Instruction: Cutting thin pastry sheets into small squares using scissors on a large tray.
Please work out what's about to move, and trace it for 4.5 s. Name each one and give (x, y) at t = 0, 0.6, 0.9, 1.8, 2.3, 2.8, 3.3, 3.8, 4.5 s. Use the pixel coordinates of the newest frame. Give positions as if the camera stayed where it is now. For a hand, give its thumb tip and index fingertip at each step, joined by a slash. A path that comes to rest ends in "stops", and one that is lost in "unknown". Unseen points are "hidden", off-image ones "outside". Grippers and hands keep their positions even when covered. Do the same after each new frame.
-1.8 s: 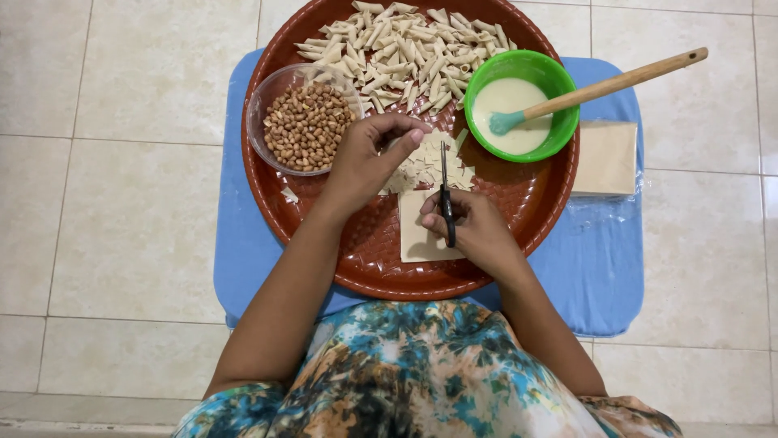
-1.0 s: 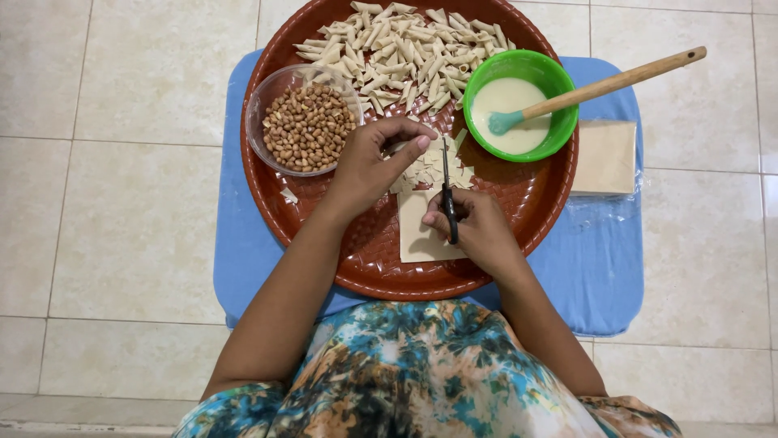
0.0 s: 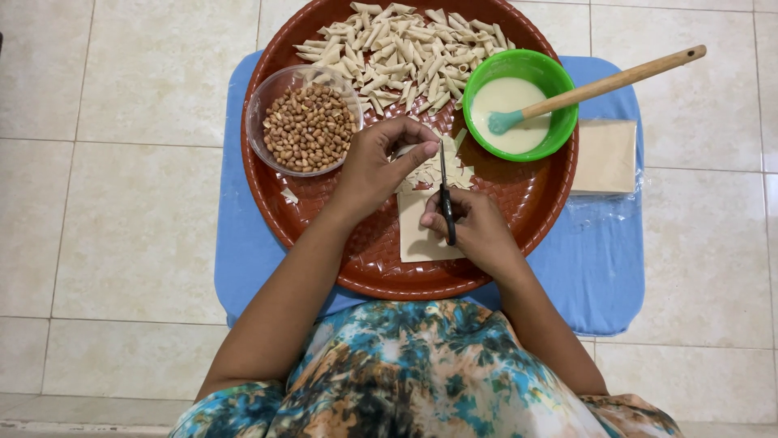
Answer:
left hand: (434, 150)/(433, 141) (426, 143)/(427, 125) (426, 148)/(420, 122) (420, 141)/(425, 132) (428, 154)/(418, 119) (423, 148)/(416, 132) (421, 146)/(415, 122) (425, 153)/(417, 125) (424, 155)/(415, 120)

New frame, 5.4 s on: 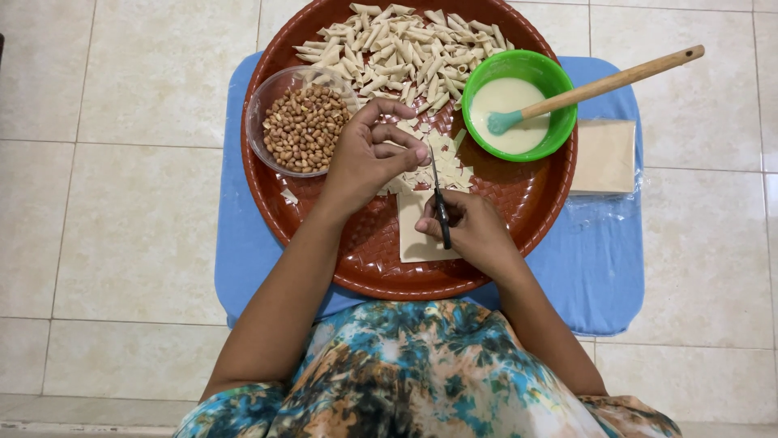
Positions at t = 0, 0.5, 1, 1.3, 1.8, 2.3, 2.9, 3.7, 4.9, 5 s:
black-handled scissors: (439, 198) (452, 189) (509, 169) (508, 167) (508, 168) (510, 172) (502, 179) (439, 196) stops
thin pastry strip: (458, 139) (458, 139) (458, 139) (461, 154) (449, 127) (423, 136) (426, 175) (403, 154) stops
left hand: (420, 155)/(409, 114) (416, 142)/(412, 115) (458, 157)/(437, 143) (452, 166)/(441, 155) (440, 143)/(446, 131) (417, 130)/(417, 120) (439, 182)/(436, 163) (416, 162)/(410, 148) (424, 162)/(417, 149) (423, 159)/(418, 145)
right hand: (415, 227)/(428, 224) (422, 213)/(433, 211) (482, 173)/(473, 181) (481, 172)/(473, 179) (478, 170)/(473, 179) (472, 169)/(477, 177) (451, 182)/(466, 183) (413, 225)/(420, 216) (415, 225)/(425, 223) (416, 222)/(426, 219)

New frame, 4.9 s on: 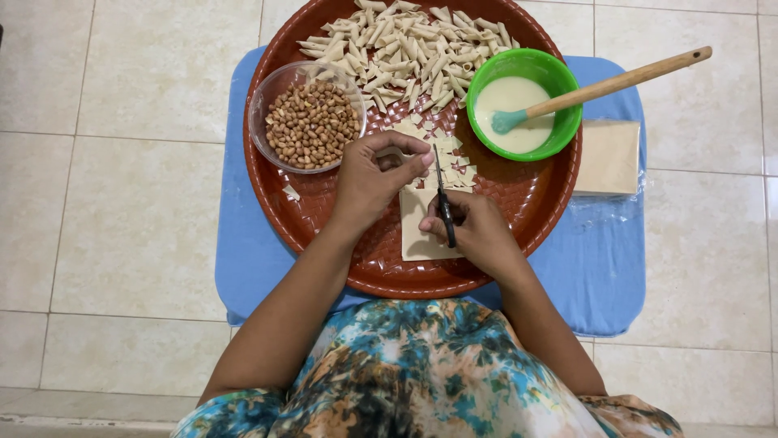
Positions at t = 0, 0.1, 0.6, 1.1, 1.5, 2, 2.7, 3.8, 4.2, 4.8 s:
left hand: (429, 161)/(422, 148) (428, 158)/(422, 144) (423, 152)/(417, 139) (429, 157)/(421, 145) (422, 152)/(418, 139) (431, 160)/(425, 148) (428, 158)/(420, 142) (429, 155)/(415, 132) (431, 156)/(417, 133) (421, 152)/(408, 129)

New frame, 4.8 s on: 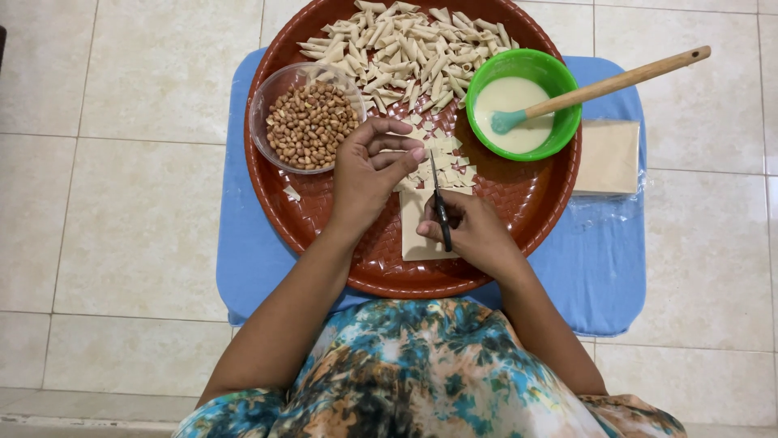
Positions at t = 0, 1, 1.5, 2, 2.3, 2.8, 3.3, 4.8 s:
black-handled scissors: (439, 200) (439, 200) (442, 197) (498, 174) (506, 172) (518, 168) stops
left hand: (420, 152)/(407, 129) (417, 148)/(402, 127) (425, 158)/(408, 136) (425, 182)/(422, 128) (432, 175)/(439, 139) (432, 131)/(450, 119) (425, 178)/(456, 123) (431, 162)/(444, 120)
right hand: (414, 229)/(426, 224) (413, 227)/(425, 221) (418, 225)/(431, 225) (465, 183)/(466, 189) (477, 178)/(475, 187) (489, 172)/(483, 181) stops

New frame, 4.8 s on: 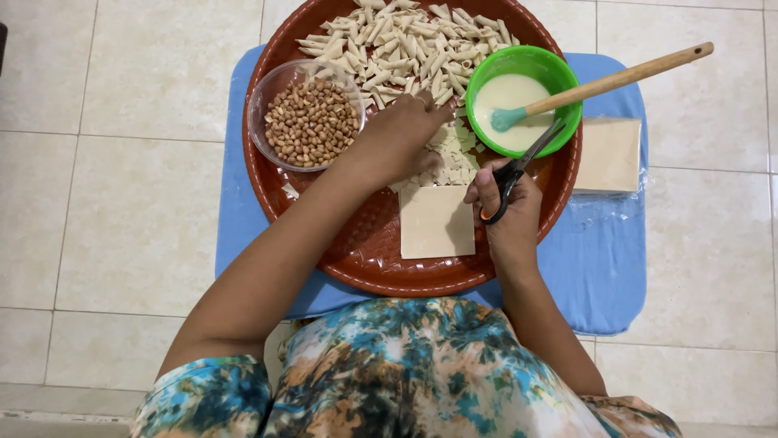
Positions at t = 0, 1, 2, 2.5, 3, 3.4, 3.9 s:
black-handled scissors: (517, 168) (536, 171) stops
left hand: (431, 160)/(445, 118) (410, 214)/(402, 205) (412, 168)/(425, 156) (396, 187)/(406, 162) (378, 197)/(376, 172) (399, 159)/(410, 138) (435, 168)/(445, 153)
right hand: (484, 171)/(485, 178) (505, 164)/(501, 173) (498, 165)/(500, 173) stops

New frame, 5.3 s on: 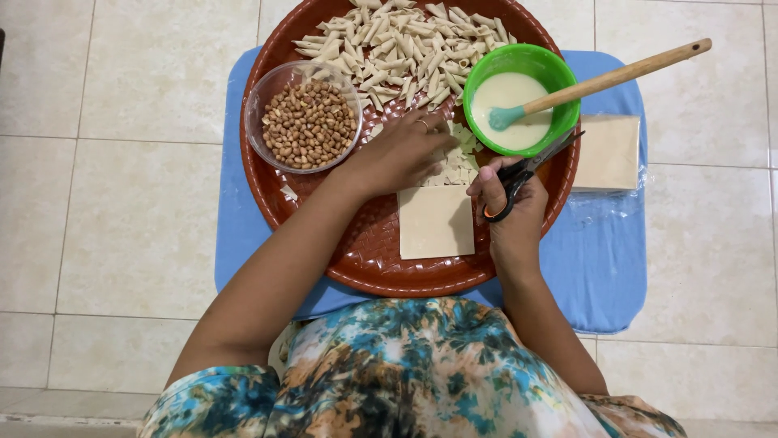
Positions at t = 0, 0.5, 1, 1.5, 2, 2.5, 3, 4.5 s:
black-handled scissors: (526, 169) (528, 169) (528, 169) (527, 169) (526, 169) (527, 168) (525, 169) (524, 214)
square pastry sheet: (435, 221) (435, 221) (435, 221) (435, 221) (436, 221) (436, 221) (436, 221) (427, 186)
left hand: (434, 168)/(447, 149) (421, 216)/(417, 180) (413, 208)/(418, 179) (408, 178)/(411, 169) (418, 201)/(419, 183) (417, 201)/(415, 187) (418, 203)/(419, 184) (415, 183)/(423, 162)
right hand: (488, 167)/(490, 173) (490, 165)/(492, 171) (489, 165)/(491, 172) (489, 166)/(491, 172) (487, 166)/(489, 172) (487, 166)/(490, 173) (486, 166)/(489, 172) (517, 257)/(502, 219)

